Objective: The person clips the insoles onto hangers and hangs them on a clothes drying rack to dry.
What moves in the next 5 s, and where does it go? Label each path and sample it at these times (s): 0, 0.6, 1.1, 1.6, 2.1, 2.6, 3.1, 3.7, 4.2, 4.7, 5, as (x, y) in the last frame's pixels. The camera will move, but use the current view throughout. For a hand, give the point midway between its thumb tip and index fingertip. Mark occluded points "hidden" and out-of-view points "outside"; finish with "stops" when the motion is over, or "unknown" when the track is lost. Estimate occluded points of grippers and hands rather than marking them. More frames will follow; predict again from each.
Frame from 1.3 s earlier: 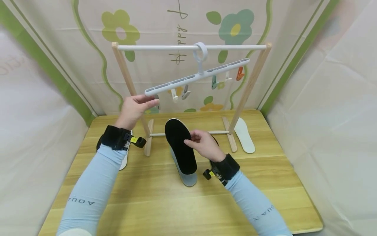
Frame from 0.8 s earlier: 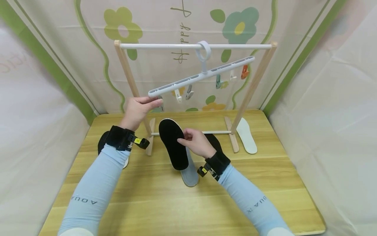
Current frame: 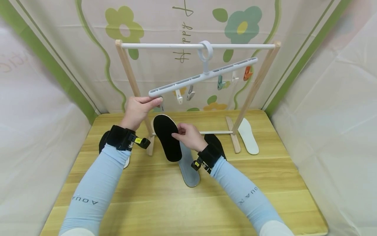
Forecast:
black insole: (167, 138) (166, 135) (166, 134) (165, 133) (166, 133) (165, 132) (165, 130) (161, 122) (160, 118) stops
right hand: (173, 135) (172, 132) (172, 130) (170, 129) (171, 129) (171, 129) (170, 126) (167, 120) (166, 116) (166, 114) (169, 113)

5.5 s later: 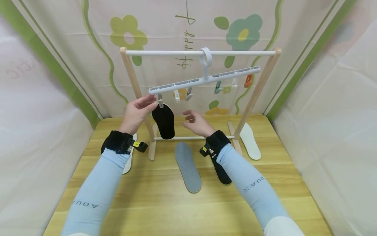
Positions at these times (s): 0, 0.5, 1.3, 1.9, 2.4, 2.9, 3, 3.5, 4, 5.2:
black insole: (220, 170) (220, 170) (220, 170) (220, 170) (220, 170) (218, 159) (218, 159) (216, 158) (216, 159) (224, 163)
left hand: (154, 98) (145, 113) (153, 157) (171, 181) (182, 189) (182, 191) (182, 192) (180, 191) (181, 191) (169, 159)
right hand: (183, 118) (204, 130) (223, 159) (226, 165) (227, 165) (226, 158) (225, 157) (220, 152) (221, 153) (227, 159)

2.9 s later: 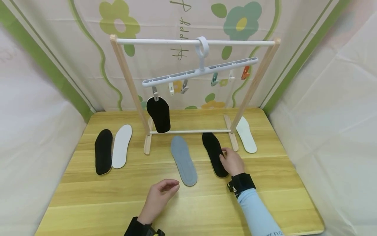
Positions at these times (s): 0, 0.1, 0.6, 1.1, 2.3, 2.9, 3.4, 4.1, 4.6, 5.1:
black insole: (215, 155) (215, 154) (213, 154) (213, 155) (221, 160) (222, 158) (221, 158) (212, 152) (205, 145) (203, 139)
left hand: (178, 187) (178, 187) (176, 186) (176, 186) (164, 154) (159, 107) (168, 91) (174, 87) (174, 88) (177, 91)
right hand: (222, 153) (221, 151) (216, 147) (217, 147) (223, 154) (218, 148) (211, 146) (203, 142) (198, 138) (197, 134)

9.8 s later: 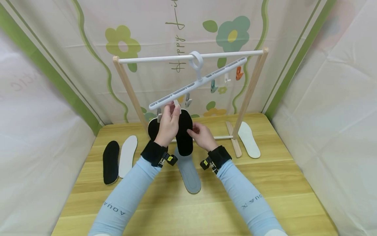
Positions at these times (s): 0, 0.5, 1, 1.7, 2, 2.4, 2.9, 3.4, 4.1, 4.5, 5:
black insole: (184, 132) (186, 132) (183, 130) (169, 123) stops
left hand: (176, 102) (177, 105) (178, 111) (169, 133) (160, 145) (159, 157) (164, 163) (166, 154) (174, 148) (176, 151) (175, 153)
right hand: (188, 129) (189, 128) (189, 125) (188, 126) (190, 133) (195, 149) (199, 166) (205, 174) (216, 164) (215, 140) (204, 114)

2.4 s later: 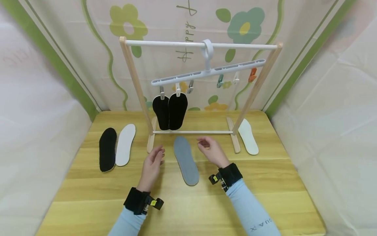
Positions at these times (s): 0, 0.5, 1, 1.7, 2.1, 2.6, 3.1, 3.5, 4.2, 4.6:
gray insole: (186, 161) (186, 161) (186, 161) (186, 160) (186, 161) (187, 161) (185, 164) (187, 156) (190, 132) (190, 130)
left hand: (160, 149) (164, 155) (167, 146) (174, 141) (176, 144) (175, 145) (171, 148) (178, 142) (183, 120) (184, 117)
right hand: (197, 143) (200, 160) (206, 168) (219, 159) (220, 134) (211, 107) (202, 88) (198, 83) (193, 88) (193, 88)

